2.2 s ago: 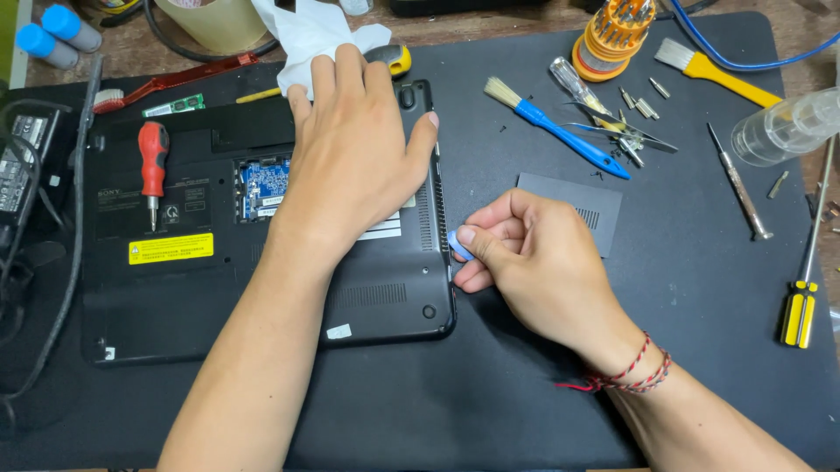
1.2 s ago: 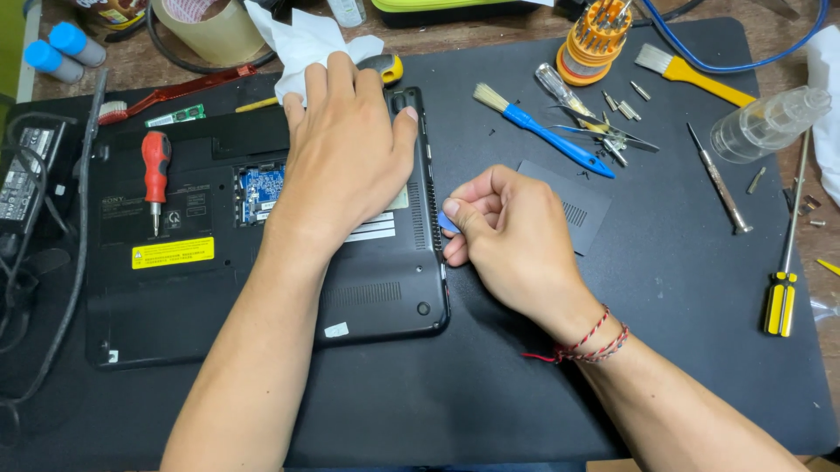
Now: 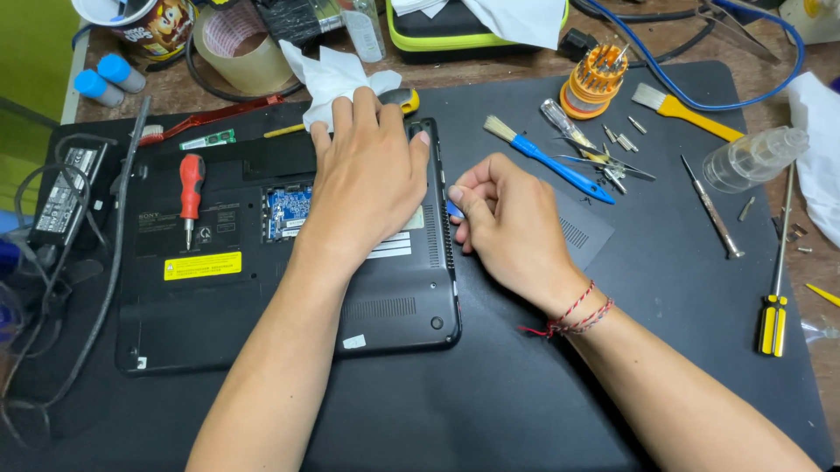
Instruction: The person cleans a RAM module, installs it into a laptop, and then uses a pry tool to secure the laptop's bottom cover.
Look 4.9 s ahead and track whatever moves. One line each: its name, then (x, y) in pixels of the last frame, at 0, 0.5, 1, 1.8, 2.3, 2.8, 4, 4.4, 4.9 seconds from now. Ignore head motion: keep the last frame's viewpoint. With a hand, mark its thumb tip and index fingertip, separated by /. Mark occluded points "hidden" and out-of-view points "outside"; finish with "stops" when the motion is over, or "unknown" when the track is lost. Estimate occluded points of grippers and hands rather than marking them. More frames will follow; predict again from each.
left hand: (419, 139)/(397, 126) (417, 135)/(399, 126) (419, 132)/(399, 128) (420, 125)/(401, 127) (421, 132)/(404, 132) (444, 156)/(415, 127) (437, 145)/(420, 127) (435, 138)/(423, 126) (433, 133)/(426, 126)
right hand: (458, 194)/(455, 198) (463, 214)/(462, 210) (462, 201)/(452, 210) (462, 204)/(449, 218) (464, 206)/(453, 224) (467, 216)/(458, 233) (468, 210)/(455, 227) stops

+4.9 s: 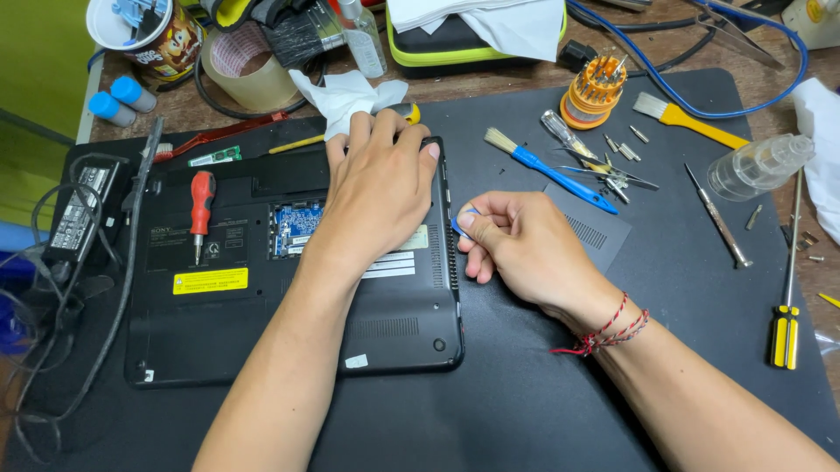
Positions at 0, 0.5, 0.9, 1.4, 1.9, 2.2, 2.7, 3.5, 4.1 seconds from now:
blue plastic pry pick: (463, 222) (499, 182) (509, 212) (499, 213) (498, 210) (499, 210) (499, 210) (498, 221) (496, 221)
black Sony laptop: (295, 260) (299, 273) (311, 287) stops
left hand: (433, 146)/(427, 138) (449, 170)/(448, 162) (469, 207)/(470, 194) (468, 208)/(470, 195) (469, 208)/(471, 197) (469, 208)/(470, 196) (469, 206)/(474, 197) (468, 211)/(468, 205) (471, 209)/(473, 188)
right hand: (468, 218)/(458, 237) (495, 192)/(485, 200) (520, 208)/(509, 202) (507, 207)/(503, 202) (505, 202)/(502, 201) (507, 203)/(503, 200) (510, 200)/(505, 197) (506, 211)/(499, 209) (498, 210)/(493, 214)

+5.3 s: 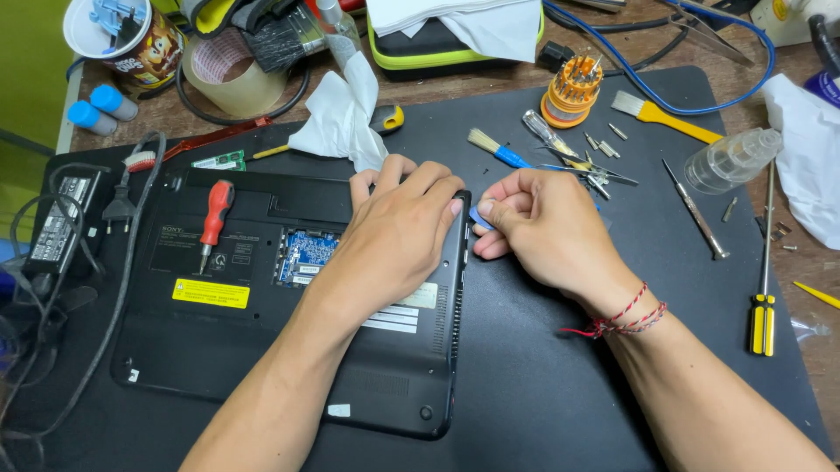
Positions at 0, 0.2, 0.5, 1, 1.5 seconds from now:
right hand: (486, 209)/(480, 209) (486, 209)/(481, 209) (484, 208)/(482, 206) (486, 194)/(483, 196) (486, 188)/(482, 193)

